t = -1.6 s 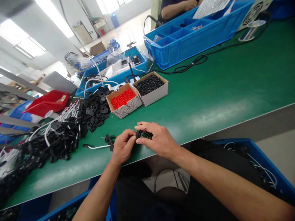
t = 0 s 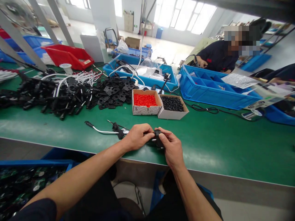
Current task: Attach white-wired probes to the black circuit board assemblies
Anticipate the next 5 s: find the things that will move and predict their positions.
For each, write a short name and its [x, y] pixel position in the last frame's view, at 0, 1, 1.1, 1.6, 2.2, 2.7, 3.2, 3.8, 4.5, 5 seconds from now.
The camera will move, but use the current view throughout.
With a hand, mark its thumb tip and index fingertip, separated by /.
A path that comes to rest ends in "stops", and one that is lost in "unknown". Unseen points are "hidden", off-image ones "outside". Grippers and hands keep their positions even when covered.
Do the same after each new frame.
black circuit board assembly: [158, 140] [158, 141] [158, 141] [158, 141] [156, 145] [163, 150] [162, 151] [170, 151] [169, 151] [169, 143]
white-wired probe with black plate: [113, 133] [112, 134] [112, 133] [111, 138] [114, 141] [123, 150] [119, 152] [143, 151] [136, 164] [125, 152]
small silver wrench: [127, 132] [127, 132] [127, 132] hidden hidden [136, 135] [140, 131] [158, 146] [159, 146] [163, 141]
left hand: [152, 134]/[151, 136] [154, 136]/[151, 138] [154, 136]/[150, 139] [154, 136]/[152, 140] [151, 140]/[150, 139] [127, 136]/[127, 134] [140, 130]/[140, 129] [156, 145]/[154, 147] [158, 144]/[151, 147] [158, 147]/[164, 141]
right hand: [159, 134]/[157, 128] [159, 134]/[156, 129] [159, 133]/[156, 128] [159, 137]/[156, 128] [159, 139]/[155, 131] [165, 142]/[156, 135] [164, 143]/[156, 135] [180, 143]/[167, 133] [174, 143]/[162, 134] [175, 138]/[170, 131]

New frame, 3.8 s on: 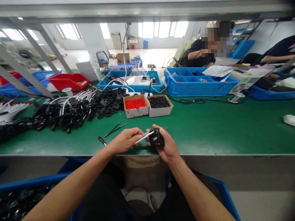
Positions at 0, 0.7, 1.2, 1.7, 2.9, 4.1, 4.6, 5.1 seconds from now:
white-wired probe with black plate: [135, 143] [130, 153] [120, 146] [136, 137] [139, 154] [143, 148] [144, 156] [145, 147]
left hand: [143, 136]/[144, 139] [145, 135]/[142, 140] [145, 137]/[150, 132] [141, 142]/[144, 135] [138, 137]/[136, 141] [144, 139]/[141, 146] [137, 137]/[135, 140] [146, 138]/[143, 147]
right hand: [160, 129]/[154, 126] [156, 130]/[150, 128] [157, 127]/[156, 124] [161, 127]/[155, 126] [156, 132]/[149, 132] [157, 133]/[147, 130] [157, 133]/[149, 133] [160, 130]/[150, 127]

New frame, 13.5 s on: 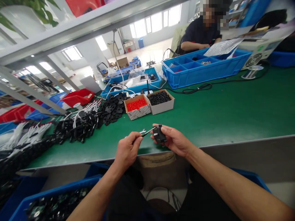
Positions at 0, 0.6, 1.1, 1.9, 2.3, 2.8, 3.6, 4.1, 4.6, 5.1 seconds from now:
black tweezers: [146, 133] [146, 142] [146, 142] [147, 141] [144, 141] [123, 134] stops
black circuit board assembly: [159, 135] [154, 140] [153, 144] [153, 144] [150, 143] [157, 130] [157, 131] [157, 133] [159, 131] [159, 129]
white-wired probe with black plate: hidden hidden hidden hidden hidden hidden [72, 107] [120, 131] [116, 131] [117, 135]
left hand: [142, 138]/[142, 140] [144, 143]/[144, 148] [145, 143]/[143, 144] [142, 145]/[138, 151] [137, 145]/[136, 149] [104, 127]/[103, 126] [75, 115]/[75, 116] [112, 136]/[114, 134] [137, 122]/[135, 121] [138, 129]/[141, 125]
right hand: [161, 128]/[154, 126] [154, 144]/[148, 130] [149, 139]/[149, 136] [151, 141]/[150, 132] [146, 140]/[148, 132] [154, 127]/[157, 124] [154, 126]/[157, 123] [155, 128]/[156, 124] [157, 126]/[157, 124] [160, 123]/[158, 124]

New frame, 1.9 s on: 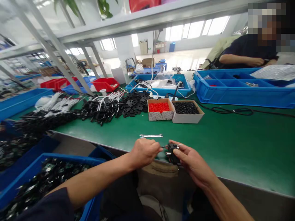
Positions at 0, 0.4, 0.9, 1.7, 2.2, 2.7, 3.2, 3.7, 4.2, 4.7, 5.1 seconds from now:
black tweezers: [163, 147] [160, 146] [136, 130] stops
black circuit board assembly: [173, 153] [169, 151] [180, 140] [179, 142] [179, 144] [182, 142] [182, 140] [180, 139] [173, 142] stops
white-wired probe with black plate: hidden hidden hidden [104, 92] [138, 127] [134, 125] [137, 130] [136, 130] [139, 130] [144, 131] [146, 131]
left hand: [163, 150]/[156, 154] [157, 148]/[152, 151] [126, 119]/[125, 117] [104, 99]/[104, 101] [129, 129]/[131, 128] [156, 124]/[154, 123] [159, 132]/[162, 129] [159, 134]/[163, 132] [163, 138]/[165, 137] [164, 138]/[163, 141] [163, 138]/[162, 140]
right hand: [175, 151]/[170, 140] [168, 147]/[167, 139] [180, 136]/[178, 134] [180, 136]/[179, 132] [180, 138]/[178, 134] [183, 137]/[179, 134] [186, 134]/[180, 134] [183, 134]/[178, 133] [171, 139]/[173, 132] [168, 142]/[173, 130] [167, 141]/[171, 131]

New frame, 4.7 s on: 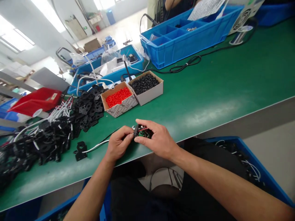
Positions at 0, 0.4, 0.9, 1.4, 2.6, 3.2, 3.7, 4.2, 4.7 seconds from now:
small silver wrench: [98, 154] [98, 154] [98, 154] [98, 154] [98, 154] hidden hidden [108, 147] [115, 143]
black circuit board assembly: [143, 133] [142, 132] [140, 133] [145, 133] [144, 139] [144, 140] [144, 140] [148, 140] [147, 140]
white-wired probe with black plate: [104, 142] [106, 140] [106, 140] [100, 147] [98, 154] [97, 153] [95, 156] [110, 152] [111, 154]
left hand: [133, 134]/[134, 136] [132, 134]/[134, 136] [132, 132]/[133, 135] [133, 132]/[136, 130] [134, 137]/[133, 138] [134, 136]/[136, 138] [132, 138]/[135, 140] [120, 137]/[120, 138] [119, 139]/[117, 140]
right hand: [137, 138]/[137, 120] [135, 136]/[136, 121] [134, 136]/[134, 122] [139, 131]/[138, 121] [137, 137]/[137, 124] [137, 136]/[137, 125] [137, 138]/[137, 127] [138, 136]/[140, 127] [139, 134]/[139, 126]

